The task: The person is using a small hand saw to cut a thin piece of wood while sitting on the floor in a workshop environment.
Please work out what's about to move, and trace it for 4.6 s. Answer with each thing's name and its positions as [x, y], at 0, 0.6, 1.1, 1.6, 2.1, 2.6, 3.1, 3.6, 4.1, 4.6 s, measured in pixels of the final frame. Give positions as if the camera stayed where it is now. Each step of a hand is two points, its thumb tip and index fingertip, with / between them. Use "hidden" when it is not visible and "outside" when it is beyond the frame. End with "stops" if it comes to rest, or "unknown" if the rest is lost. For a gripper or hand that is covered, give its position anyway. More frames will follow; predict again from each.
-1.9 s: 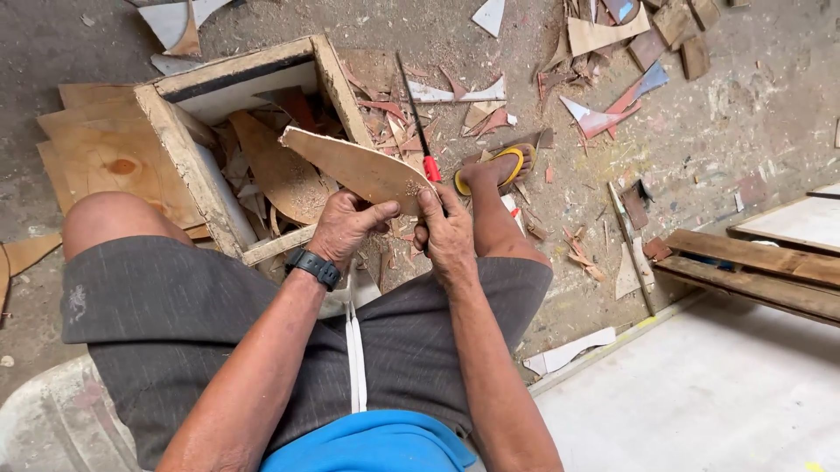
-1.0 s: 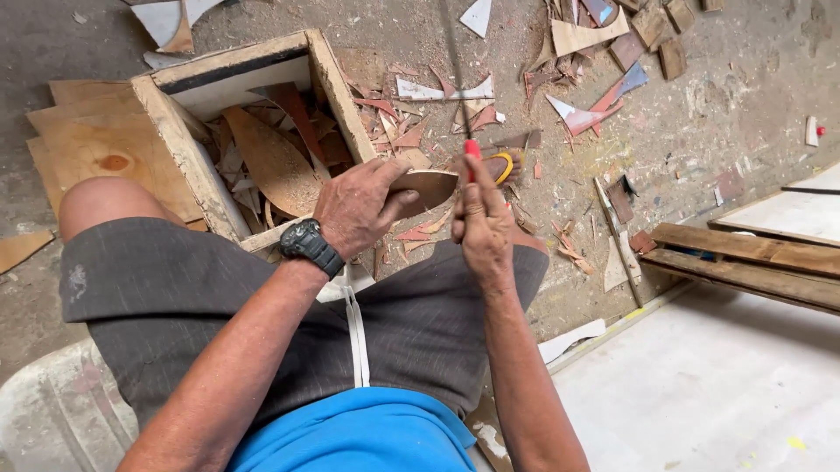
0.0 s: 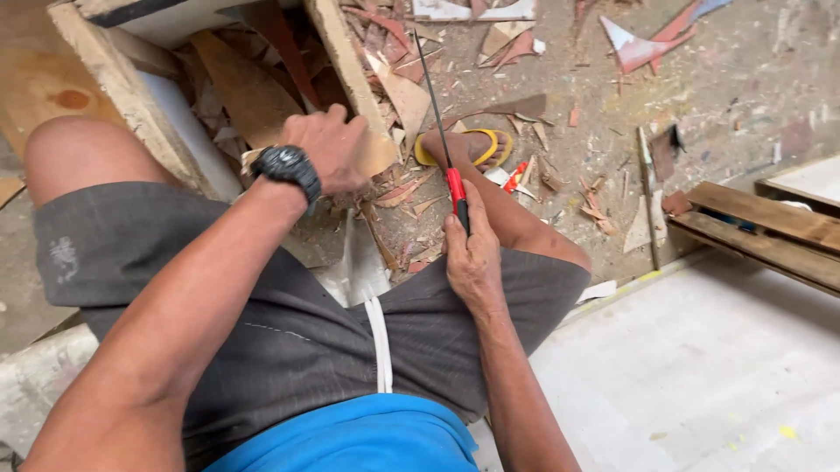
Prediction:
small hand saw with red and black handle: [445, 148] [419, 158] [418, 166] [421, 166] [414, 150] [417, 159] [414, 152] [418, 169] [422, 172] [414, 154]
thin curved plywood piece: [335, 157] [347, 158] [352, 155] stops
left hand: [367, 176]/[351, 137] [385, 191]/[360, 139] [388, 189]/[367, 140] [388, 191]/[362, 148] [388, 193]/[363, 155] [402, 158]/[366, 147] stops
right hand: [451, 217]/[465, 182] [430, 224]/[437, 182] [430, 227]/[438, 188] [432, 225]/[441, 186] [425, 202]/[431, 164] [428, 211]/[433, 170] [422, 197]/[428, 158] [430, 219]/[436, 181] [437, 225]/[441, 185] [426, 204]/[431, 163]

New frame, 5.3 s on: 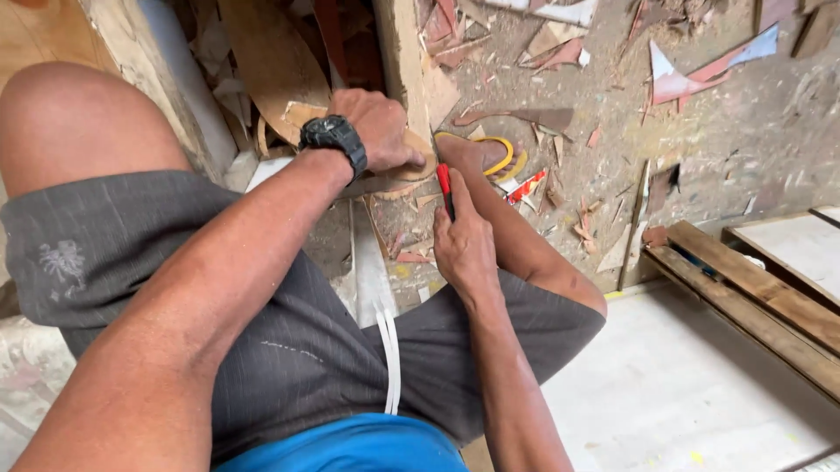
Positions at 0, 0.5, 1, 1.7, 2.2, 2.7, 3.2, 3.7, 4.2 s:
small hand saw with red and black handle: [440, 160] [449, 189] [450, 186] [452, 176] [443, 178] [443, 180] [443, 160] [441, 156] [450, 182]
right hand: [442, 218]/[454, 174] [452, 252]/[465, 207] [455, 249]/[465, 204] [457, 243]/[471, 198] [445, 233]/[459, 190] [448, 239]/[458, 194] [441, 209]/[452, 165] [439, 212]/[454, 171] [449, 240]/[466, 201]

